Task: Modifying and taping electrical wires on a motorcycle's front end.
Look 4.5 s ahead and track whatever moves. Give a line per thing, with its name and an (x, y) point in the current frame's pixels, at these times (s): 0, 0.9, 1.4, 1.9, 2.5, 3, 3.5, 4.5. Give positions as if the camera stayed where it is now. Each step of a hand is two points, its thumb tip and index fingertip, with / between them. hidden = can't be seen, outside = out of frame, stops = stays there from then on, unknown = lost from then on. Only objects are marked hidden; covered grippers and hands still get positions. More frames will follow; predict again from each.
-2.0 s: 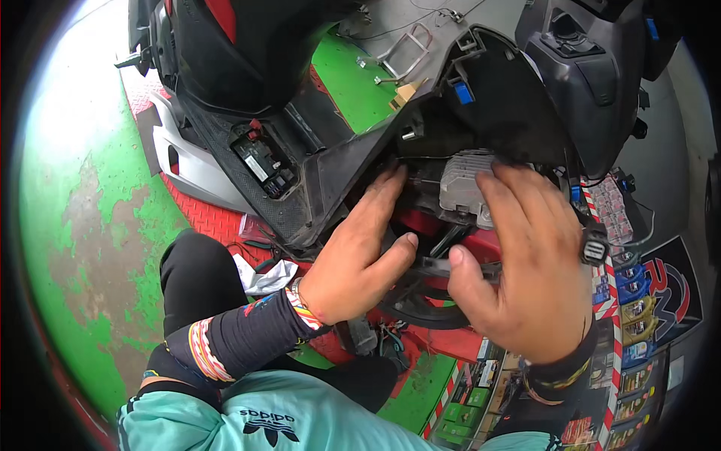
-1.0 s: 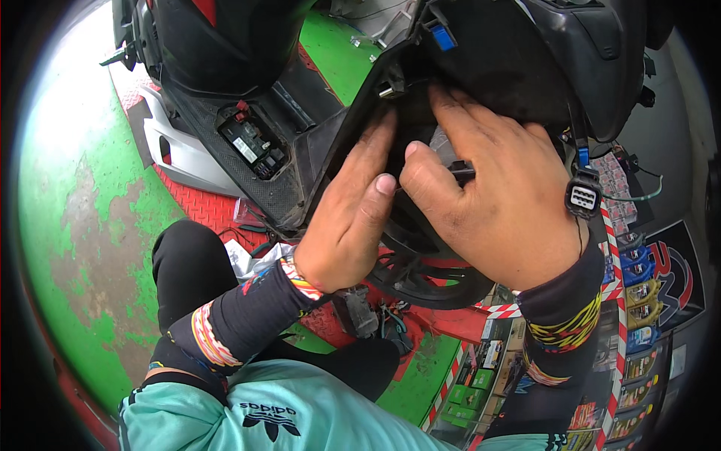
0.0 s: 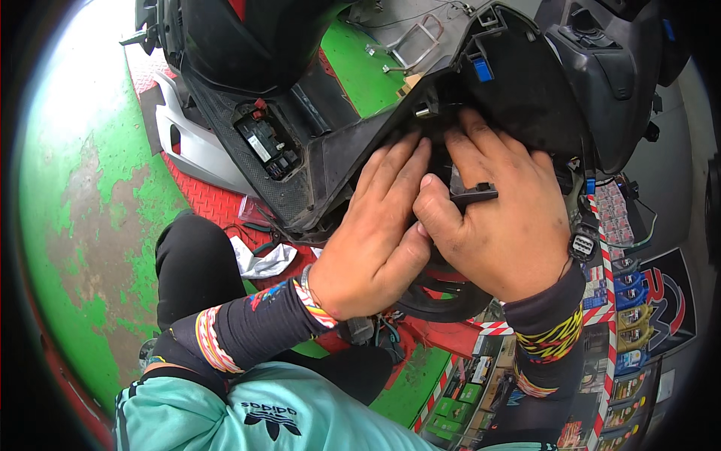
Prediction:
left hand: (421, 235)/(422, 152) (426, 241)/(423, 157) (420, 237)/(434, 158) (418, 236)/(421, 161) (423, 232)/(430, 150) (420, 229)/(430, 142) (427, 259)/(433, 154) (447, 143)/(458, 143)
right hand: (436, 186)/(459, 134) (435, 185)/(456, 119) (434, 173)/(456, 120) (429, 177)/(451, 127) (430, 176)/(452, 137) (428, 180)/(460, 133) (423, 189)/(455, 140) (403, 193)/(446, 173)

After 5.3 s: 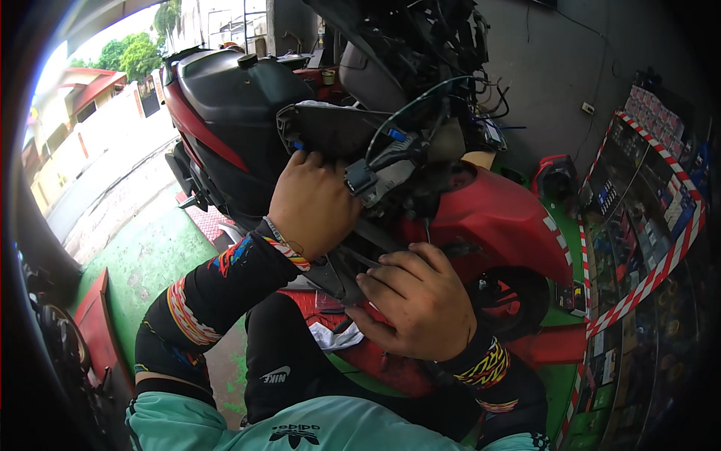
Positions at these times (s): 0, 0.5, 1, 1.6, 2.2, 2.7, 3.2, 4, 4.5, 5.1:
thin pale green electrical wire: (411, 104) (411, 104) (411, 104) (402, 87) (418, 82) (437, 80) (403, 70) hidden hidden hidden
left hand: (337, 196)/(337, 184) (358, 204)/(348, 189) (362, 215)/(356, 166) (367, 215)/(358, 164) (370, 208)/(361, 164) (352, 231)/(354, 176) (297, 272)/(337, 203) (267, 234)/(267, 228) (276, 220)/(278, 214) (300, 256)/(306, 248)
right hand: (356, 312)/(371, 285) (374, 334)/(386, 304) (446, 261)/(462, 233) (463, 99)/(470, 109) (490, 120)/(494, 130) (534, 160)/(537, 165) (611, 215)/(606, 215) (627, 260)/(621, 265) (633, 286)/(630, 291) (620, 286)/(617, 295)

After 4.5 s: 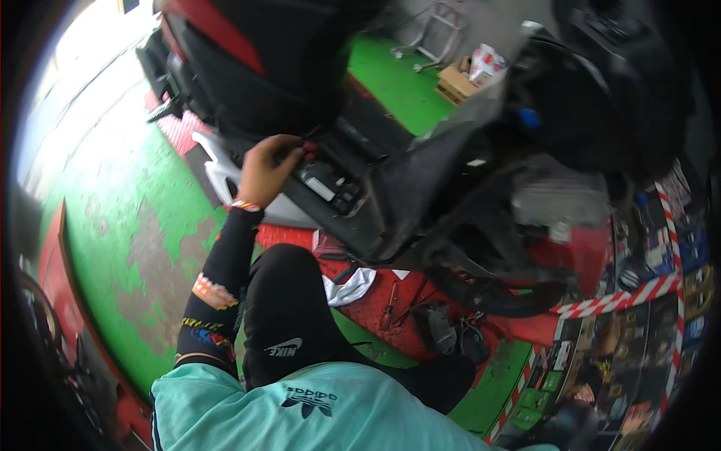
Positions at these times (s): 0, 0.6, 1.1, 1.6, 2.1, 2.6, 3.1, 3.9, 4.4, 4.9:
thin pale green electrical wire: hidden hidden hidden hidden hidden hidden hidden hidden (552, 286) (590, 268)
left hand: (297, 152)/(299, 142) (340, 220)/(345, 204) (365, 301)/(369, 247) (366, 296)/(384, 253) (387, 294)/(387, 253) (386, 309)/(390, 275) (388, 314)/(396, 280) (369, 309)/(377, 285) (394, 339)/(402, 329) (491, 421)/(526, 407)
right hand: (614, 312)/(609, 314) (603, 305)/(599, 311) (571, 309)/(571, 303) (536, 315)/(548, 309) (552, 302)/(571, 293) (553, 308)/(579, 311) (568, 319)/(587, 320) (568, 288)/(578, 278) (529, 302)/(540, 298) (588, 319)/(585, 316)

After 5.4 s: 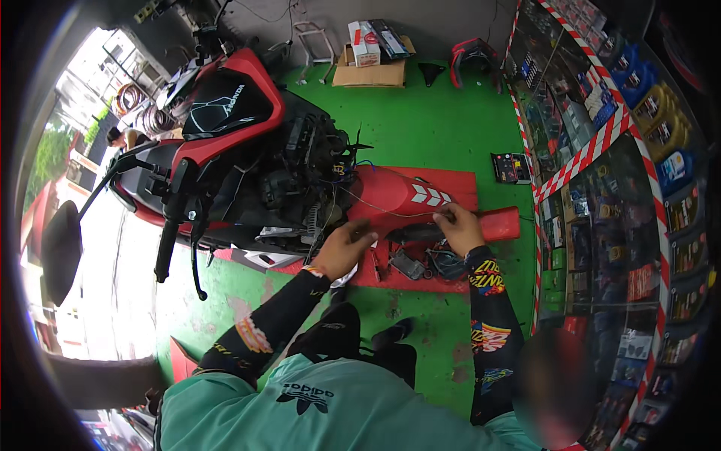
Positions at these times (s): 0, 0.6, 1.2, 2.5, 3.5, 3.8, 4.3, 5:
thin pale green electrical wire: (389, 212) (391, 223) (338, 193) (341, 172) (365, 172) (365, 167) (357, 174) (353, 189)
left hand: (376, 237)/(371, 224) (342, 199)/(345, 199) (343, 198)/(343, 198) (328, 190)/(335, 194) (368, 206)/(367, 198) (345, 126)/(345, 120) (333, 162)/(330, 161) (332, 193)/(331, 182)
right hand: (436, 213)/(440, 212) (428, 226)/(430, 221) (335, 170)/(335, 170) (350, 159)/(346, 159) (370, 140)/(371, 143) (365, 140)/(363, 141) (363, 142)/(361, 145) (369, 174)/(363, 177)

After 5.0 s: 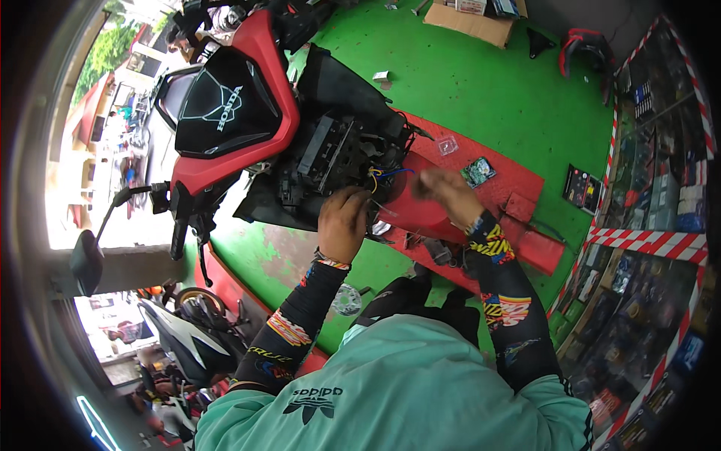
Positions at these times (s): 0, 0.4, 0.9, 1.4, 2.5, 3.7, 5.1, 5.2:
thin pale green electrical wire: (389, 210) (387, 208) (387, 215) (387, 219) (406, 194) (400, 190) (386, 202) (387, 209)
left hand: (365, 206)/(367, 194) (363, 197)/(362, 187) (367, 204)/(363, 193) (364, 205)/(362, 194) (370, 194)/(368, 187) stops
right hand: (413, 199)/(406, 197) (390, 173)/(381, 159) (385, 182)/(377, 172) (374, 182)/(376, 175) (381, 179)/(380, 167) (383, 177)/(383, 165) (526, 314)/(529, 309) (515, 326)/(520, 322)

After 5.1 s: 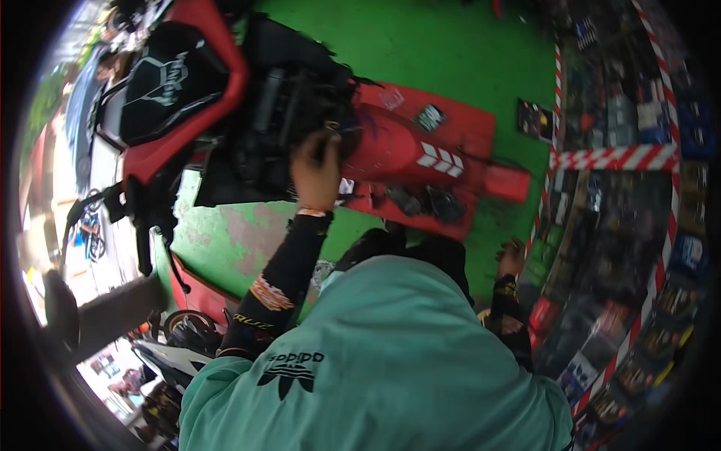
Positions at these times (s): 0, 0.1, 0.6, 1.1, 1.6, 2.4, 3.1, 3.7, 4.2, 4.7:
thin pale green electrical wire: (347, 152) (350, 158) (333, 157) (258, 152) (259, 151) (336, 153) (334, 133) (334, 129) (334, 133) (332, 153)
teal-handled pliers: hidden (434, 200) (434, 200) hidden hidden (473, 244) (368, 172) (368, 162) (391, 171) (486, 246)
left hand: (334, 142)/(333, 137) (331, 141)/(330, 137) (306, 140)/(303, 135) (239, 153)/(234, 136) (241, 145)/(233, 128) (320, 142)/(316, 137) (339, 140)/(335, 137) (342, 142)/(339, 137) (335, 137)/(332, 134) (308, 139)/(309, 132)
right hand: (510, 244)/(512, 238) (502, 258)/(506, 253) (456, 249)/(461, 249) (426, 198)/(430, 194) (422, 200)/(425, 191) (480, 237)/(481, 221) (374, 208)/(361, 182) (374, 193)/(379, 175) (398, 195)/(390, 182) (483, 246)/(480, 239)

